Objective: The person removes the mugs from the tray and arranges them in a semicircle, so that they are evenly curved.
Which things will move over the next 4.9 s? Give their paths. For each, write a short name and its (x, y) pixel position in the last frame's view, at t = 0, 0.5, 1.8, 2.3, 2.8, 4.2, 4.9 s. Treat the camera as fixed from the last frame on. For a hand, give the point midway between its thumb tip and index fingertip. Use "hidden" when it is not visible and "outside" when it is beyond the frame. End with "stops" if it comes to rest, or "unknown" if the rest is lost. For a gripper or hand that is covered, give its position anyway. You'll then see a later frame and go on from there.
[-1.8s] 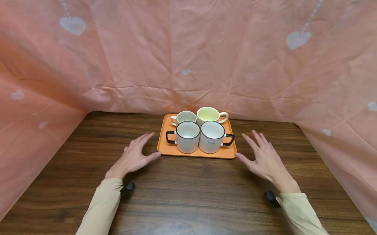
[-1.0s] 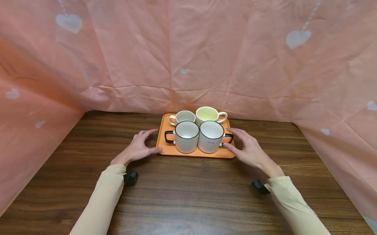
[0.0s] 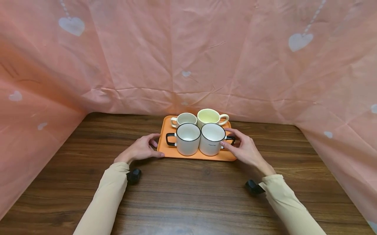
large white ribbed mug with black handle: (212, 139) (212, 139) (215, 137) (216, 139) (218, 147) (230, 172) (234, 186)
right hand: (225, 136) (225, 136) (228, 133) (230, 137) (232, 143) (246, 168) (250, 181)

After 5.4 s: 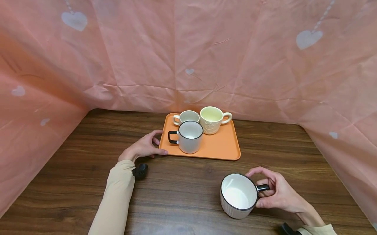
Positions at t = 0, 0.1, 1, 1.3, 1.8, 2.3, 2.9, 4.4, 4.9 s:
large white ribbed mug with black handle: (239, 196) (238, 197) (242, 201) stops
right hand: (254, 191) (254, 192) (257, 197) (257, 198) (257, 198) (260, 195) (263, 162) (240, 122) (232, 117)

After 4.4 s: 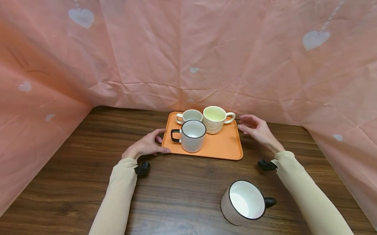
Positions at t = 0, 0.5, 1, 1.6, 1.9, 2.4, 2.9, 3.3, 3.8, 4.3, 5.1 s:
pale yellow embossed mug: (214, 119) (214, 119) (214, 120) (216, 119) (217, 120) (217, 123) (219, 127) (219, 127) (222, 129) (224, 134) (222, 151)
right hand: (243, 122) (235, 117) (232, 120) (231, 123) (230, 124) (232, 126) (236, 129) (237, 129) (240, 131) (244, 136) (243, 150)

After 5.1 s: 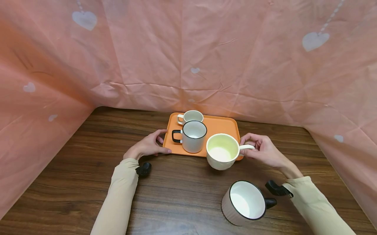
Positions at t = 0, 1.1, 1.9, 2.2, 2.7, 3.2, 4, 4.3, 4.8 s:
pale yellow embossed mug: (222, 151) (220, 171) stops
left hand: (172, 141) (172, 141) (172, 141) (173, 141) (172, 140) (172, 141) (176, 133) (181, 133) (186, 134)
right hand: (244, 150) (240, 165) (239, 167) (238, 168) (240, 166) (250, 153) (248, 141) (247, 140) (243, 140)

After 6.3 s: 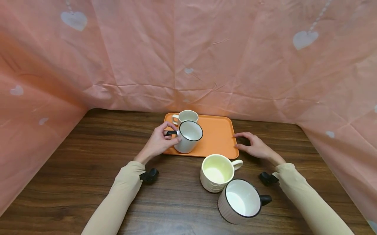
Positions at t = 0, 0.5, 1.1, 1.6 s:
medium white mug with square black handle: (188, 137) (186, 138) (184, 143) (183, 152)
left hand: (182, 135) (180, 137) (175, 140) (173, 147)

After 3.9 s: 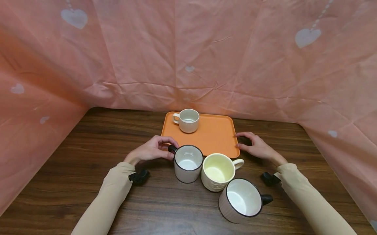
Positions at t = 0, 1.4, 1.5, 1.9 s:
left hand: (180, 152) (178, 128) (177, 126) (177, 121)

